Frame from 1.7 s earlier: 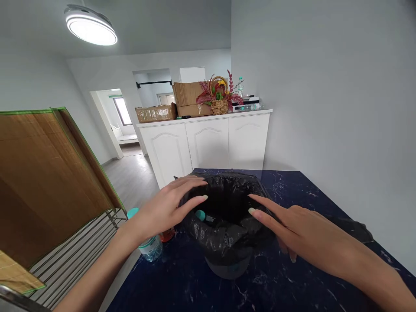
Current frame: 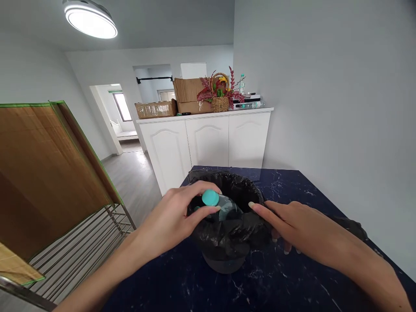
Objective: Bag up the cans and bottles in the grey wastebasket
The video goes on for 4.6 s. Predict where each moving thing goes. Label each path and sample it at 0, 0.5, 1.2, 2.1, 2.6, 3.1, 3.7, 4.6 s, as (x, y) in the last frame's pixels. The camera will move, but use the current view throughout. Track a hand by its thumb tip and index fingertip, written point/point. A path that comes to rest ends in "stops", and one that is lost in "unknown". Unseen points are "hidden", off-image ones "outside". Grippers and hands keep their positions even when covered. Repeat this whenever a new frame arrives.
clear plastic bottle with teal cap: (222, 207) (217, 217) stops
orange soda can: (160, 230) (161, 230) (162, 230) (216, 201) stops
orange soda can: (168, 213) (168, 213) (168, 213) (168, 213) (172, 207) (169, 207) (216, 177) (233, 200)
left hand: (218, 204)/(220, 192) (203, 200)/(215, 191) (166, 226)/(157, 223) (192, 178)/(185, 163) (178, 205)/(175, 194) (175, 206)/(170, 196) (223, 182)/(213, 158) (163, 176)/(171, 174)
right hand: (267, 221)/(249, 209) (260, 217)/(258, 213) (251, 196)/(259, 199) (250, 197)/(257, 199) (242, 202)/(250, 205) (243, 202)/(251, 208) (251, 204)/(258, 205) (264, 194)/(267, 199)

